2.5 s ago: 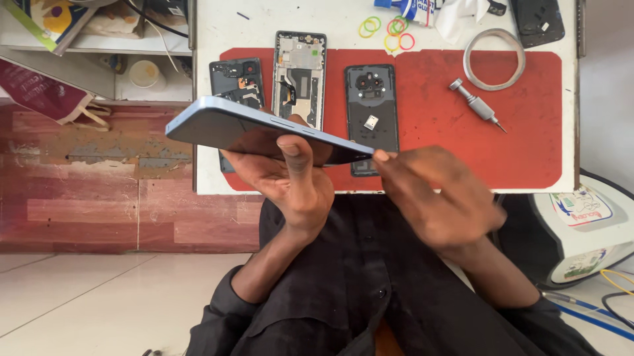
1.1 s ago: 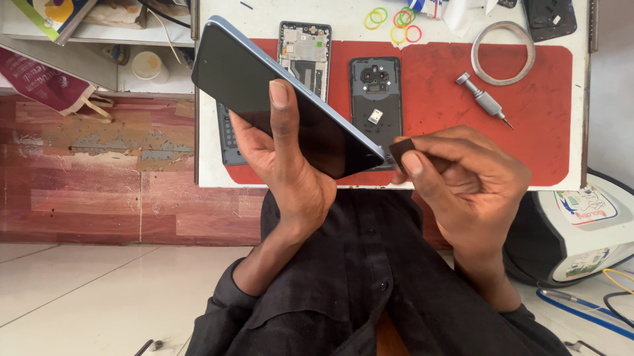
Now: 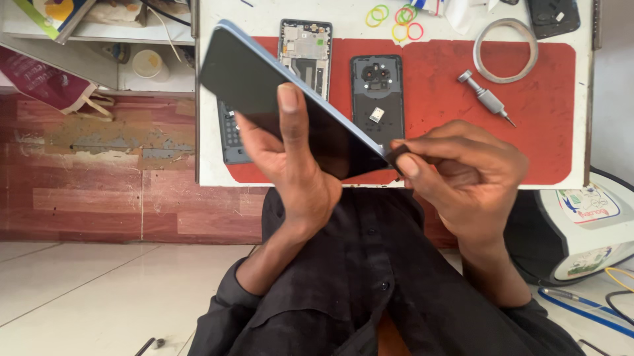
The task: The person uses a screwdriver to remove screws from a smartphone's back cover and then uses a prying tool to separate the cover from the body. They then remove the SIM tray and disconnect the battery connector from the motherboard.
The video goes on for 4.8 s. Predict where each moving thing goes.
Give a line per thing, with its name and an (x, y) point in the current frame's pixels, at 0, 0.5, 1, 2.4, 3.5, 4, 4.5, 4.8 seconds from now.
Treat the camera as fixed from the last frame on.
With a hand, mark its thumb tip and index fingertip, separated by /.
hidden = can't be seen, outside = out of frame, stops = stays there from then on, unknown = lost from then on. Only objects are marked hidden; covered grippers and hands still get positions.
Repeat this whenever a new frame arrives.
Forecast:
smartphone body with battery: (289, 105) (285, 110) (275, 116) (259, 153) (286, 125) (298, 127) (312, 116) (309, 118)
light blue phone frame: (305, 91) (291, 104) (279, 110) (267, 135) (307, 105) (321, 103) (336, 90) (335, 94)
thin flat metal pry tool: (395, 155) (399, 184) (392, 174) hidden (387, 146) (383, 142) (381, 139) (380, 138)
left hand: (282, 100)/(273, 84) (248, 104)/(305, 122) (251, 119)/(260, 103) (283, 145)/(241, 130) (307, 125)/(250, 91) (337, 131)/(275, 109) (340, 115)/(306, 92) (340, 118)/(306, 93)
right hand: (406, 155)/(407, 141) (400, 183)/(417, 182) (393, 173)/(409, 174) (379, 161)/(390, 157) (388, 153)/(400, 136) (371, 151)/(384, 145) (383, 143)/(384, 131) (376, 145)/(389, 138)

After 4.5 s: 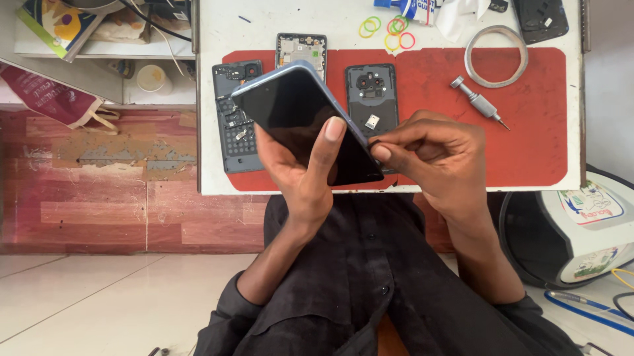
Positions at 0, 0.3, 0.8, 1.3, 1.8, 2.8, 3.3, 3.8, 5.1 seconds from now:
smartphone body with battery: (307, 127) (305, 129) (323, 134) (320, 134) (334, 145) (342, 150) (347, 160) (346, 156) (334, 142)
light blue phone frame: (329, 101) (328, 105) (352, 114) (347, 119) (367, 135) (377, 123) (378, 148) (382, 124) (354, 136)
thin flat metal pry tool: (374, 146) (374, 146) (373, 145) (392, 138) (373, 125) (390, 132) (388, 138) hidden hidden
left hand: (334, 125)/(301, 104) (334, 128)/(300, 104) (350, 135)/(320, 103) (339, 128)/(316, 100) (349, 137)/(332, 110) (371, 152)/(345, 124) (362, 157)/(347, 127) (376, 163)/(346, 131) (357, 136)/(312, 64)
right hand: (377, 151)/(378, 139) (369, 153)/(382, 146) (382, 144)/(383, 136) (400, 141)/(412, 126) (380, 126)/(386, 113) (393, 121)/(400, 115) (401, 131)/(402, 117) (391, 142)/(412, 139) (425, 105)/(434, 94)

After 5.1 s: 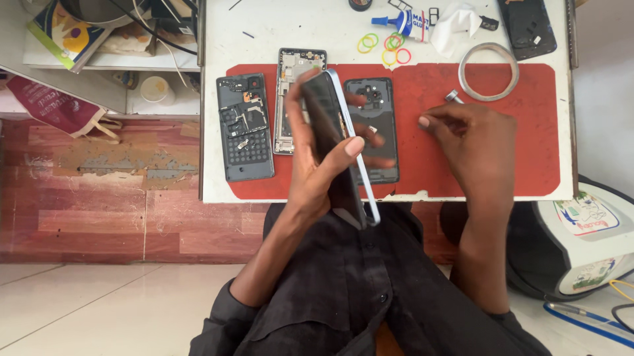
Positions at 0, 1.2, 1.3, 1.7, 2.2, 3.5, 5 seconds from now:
smartphone body with battery: (335, 148) (308, 144) (291, 147) (285, 158) (300, 157) (360, 153) (374, 139)
light blue phone frame: (354, 143) (383, 117) (414, 104) (381, 113) (374, 119) hidden (349, 110)
small blue circuit board: hidden (324, 203) (311, 201) (305, 211) (310, 210) (374, 220) (376, 202)
left hand: (357, 143)/(315, 75) (272, 133)/(317, 61) (249, 135)/(295, 61) (257, 147)/(285, 73) (279, 144)/(307, 79) (351, 136)/(320, 47) (382, 129)/(380, 116)
right hand: (422, 115)/(431, 105) (418, 138)/(403, 112) (440, 124)/(426, 98) (412, 121)/(395, 106) (395, 131)/(393, 103) (382, 196)/(378, 163) (386, 180)/(392, 142)

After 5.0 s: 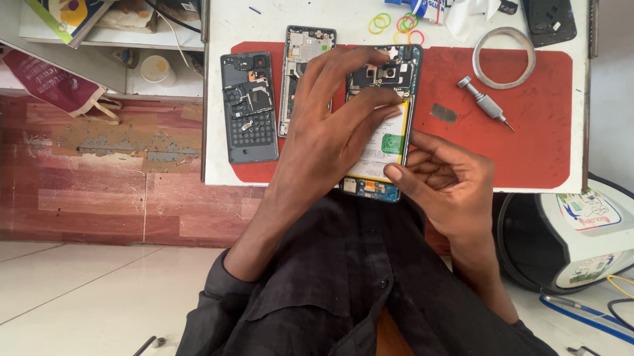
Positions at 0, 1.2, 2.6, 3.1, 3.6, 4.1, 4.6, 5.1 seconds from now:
smartphone body with battery: (381, 124) (375, 119) (378, 116) (405, 98) (408, 100) (406, 102) (397, 106) (398, 105)
small blue circuit board: (380, 190) (382, 181) (382, 180) (408, 170) (407, 170) (411, 169) (404, 173) (413, 168)
left hand: (391, 113)/(390, 98) (384, 97)/(377, 87) (393, 108)/(391, 103) (393, 172)/(387, 161) (391, 176)/(391, 160) (392, 173)/(393, 157) (376, 170)/(395, 157) (384, 165)/(399, 151)
right hand: (391, 167)/(400, 128) (393, 157)/(400, 122) (397, 155)/(400, 122) (421, 138)/(432, 101) (420, 137)/(432, 104) (424, 137)/(431, 103) (418, 139)/(424, 110) (422, 136)/(426, 109)

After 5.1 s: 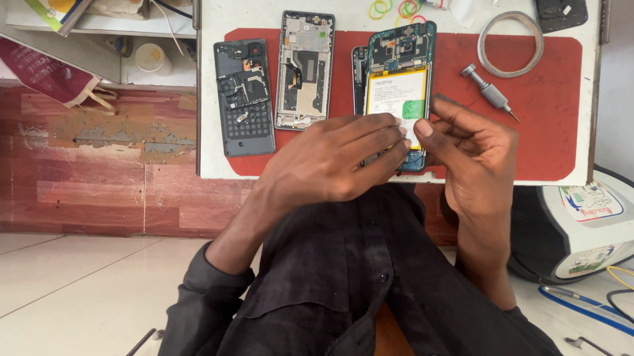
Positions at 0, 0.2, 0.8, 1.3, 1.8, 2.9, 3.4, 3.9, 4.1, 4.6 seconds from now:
smartphone body with battery: (398, 96) (396, 97) (396, 91) (372, 94) (358, 89) (346, 84) (348, 86) (343, 92) (345, 98) (343, 85)
silver precision screwdriver: (490, 93) (490, 93) (490, 93) (490, 93) (490, 93) (482, 121) (471, 142) (416, 153) (410, 156) (489, 101)
small blue circuit board: (413, 161) (411, 162) (406, 156) (394, 160) (390, 158) (388, 154) (381, 154) (370, 159) (371, 160) (383, 145)
left hand: (384, 158)/(399, 143) (388, 154)/(403, 141) (346, 93)/(326, 41) (392, 175)/(333, 52) (380, 147)/(311, 49) (376, 137)/(290, 32) (375, 136)/(294, 46) (372, 141)/(299, 49) (373, 140)/(304, 46) (386, 154)/(304, 41)
right hand: (423, 127)/(427, 99) (422, 129)/(426, 100) (433, 121)/(424, 97) (411, 122)/(408, 95) (448, 106)/(464, 84) (473, 127)/(546, 67) (399, 153)/(406, 133) (402, 165)/(393, 146) (404, 167)/(387, 144) (484, 113)/(522, 32)

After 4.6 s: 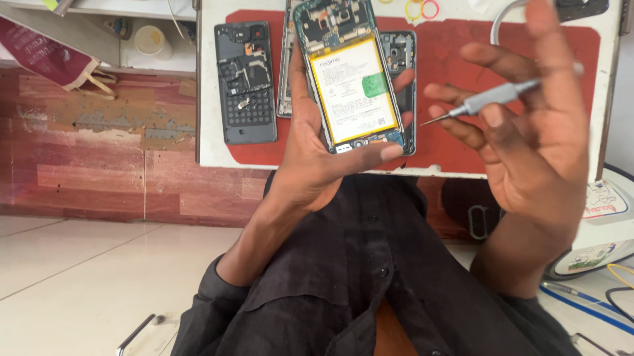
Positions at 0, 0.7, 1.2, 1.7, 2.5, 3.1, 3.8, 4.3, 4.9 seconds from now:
smartphone body with battery: (349, 77) (351, 80) (348, 79) (351, 83) (348, 89) (361, 86) (351, 84) (336, 76) (326, 70)
silver precision screwdriver: (497, 96) (483, 127) (468, 125) (452, 118) (480, 125) (468, 102) (484, 110) (482, 119) (492, 108)
small blue circuit board: (388, 138) (390, 146) (387, 146) (390, 148) (405, 155) (397, 124) (420, 113) hidden hidden
left hand: (392, 148)/(310, 31) (372, 145)/(301, 39) (370, 145)/(294, 34) (370, 149)/(295, 43) (360, 153)/(296, 39) (384, 127)/(307, 43) (377, 126)/(291, 44) (368, 116)/(262, 41) (371, 115)/(229, 50)
right hand: (493, 108)/(533, 25) (455, 145)/(581, 76) (442, 136)/(529, 72) (456, 120)/(482, 64) (413, 152)/(423, 132) (396, 140)/(407, 108) (409, 132)/(425, 111) (406, 136)/(418, 119) (418, 115)/(427, 109)

